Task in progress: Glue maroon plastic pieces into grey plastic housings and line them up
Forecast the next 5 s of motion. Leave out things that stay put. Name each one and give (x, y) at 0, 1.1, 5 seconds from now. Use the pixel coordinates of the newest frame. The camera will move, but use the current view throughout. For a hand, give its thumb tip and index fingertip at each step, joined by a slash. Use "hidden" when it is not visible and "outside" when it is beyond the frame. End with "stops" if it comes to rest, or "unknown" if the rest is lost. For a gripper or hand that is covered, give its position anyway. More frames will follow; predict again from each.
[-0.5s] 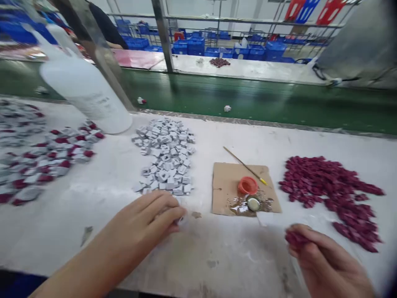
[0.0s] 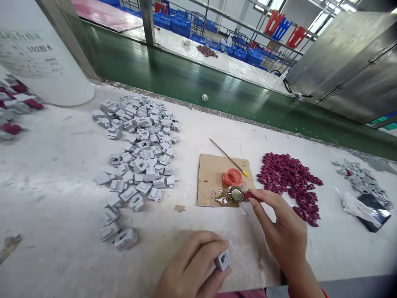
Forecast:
grey plastic housing: (222, 260) (218, 247) hidden
maroon plastic piece: (249, 195) (241, 228) hidden
left hand: (220, 258)/(227, 247) (215, 248)/(219, 241) unknown
right hand: (255, 201)/(251, 196) (248, 228)/(246, 228) (252, 203)/(251, 195)

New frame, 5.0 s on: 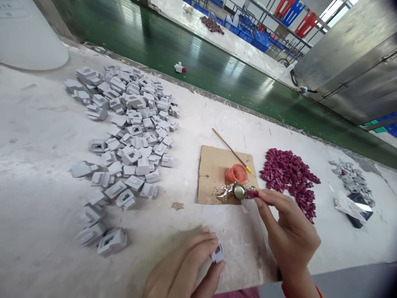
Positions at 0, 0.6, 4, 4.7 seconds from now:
maroon plastic piece: (252, 194) (242, 192) hidden hidden
grey plastic housing: (149, 190) (149, 190) (157, 187) (232, 282)
right hand: (257, 202)/(259, 196) (250, 196)/(243, 193) unknown

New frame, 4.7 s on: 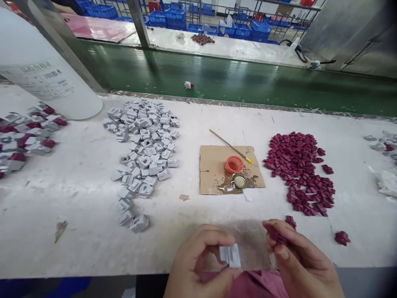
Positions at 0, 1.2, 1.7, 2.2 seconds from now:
grey plastic housing: (230, 255) hidden hidden (212, 238)
maroon plastic piece: (275, 234) (241, 179) (238, 180) (247, 189)
right hand: (277, 248)/(280, 232) (250, 183)/(242, 179) (247, 183)/(238, 182) (251, 197)/(250, 190)

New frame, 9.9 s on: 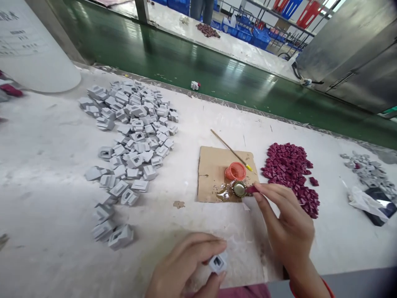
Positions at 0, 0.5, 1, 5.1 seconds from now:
maroon plastic piece: (252, 190) (242, 188) (242, 189) hidden
right hand: (258, 196)/(255, 189) (248, 193)/(243, 188) (249, 195)/(245, 189) (260, 199)/(257, 191)

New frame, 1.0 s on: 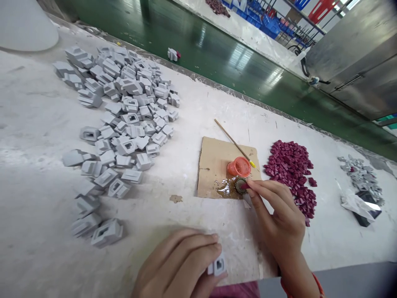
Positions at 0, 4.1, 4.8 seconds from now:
maroon plastic piece: hidden (258, 190) (245, 188)
right hand: (252, 193)/(249, 187) (264, 199)/(263, 191) (252, 192)/(246, 188)

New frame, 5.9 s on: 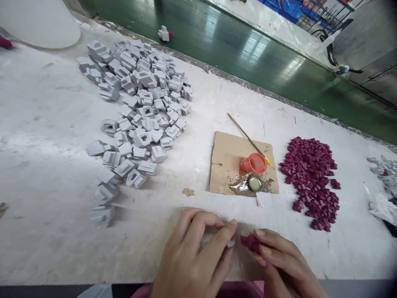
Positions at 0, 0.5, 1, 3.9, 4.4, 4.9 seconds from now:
maroon plastic piece: (251, 243) (241, 238) (239, 237) hidden hidden hidden
grey plastic housing: (136, 179) (136, 179) (136, 179) (179, 198) (199, 216) (226, 241)
maroon plastic piece: hidden hidden hidden (321, 238) (292, 194) (264, 183)
left hand: (224, 238)/(236, 223) (222, 238)/(232, 227) (223, 238)/(235, 228) (156, 212)/(185, 196) unknown
right hand: (258, 251)/(255, 253) (255, 251)/(242, 253) (249, 252)/(235, 253) (329, 244)/(334, 229) (294, 203)/(306, 190) (274, 192)/(269, 187)

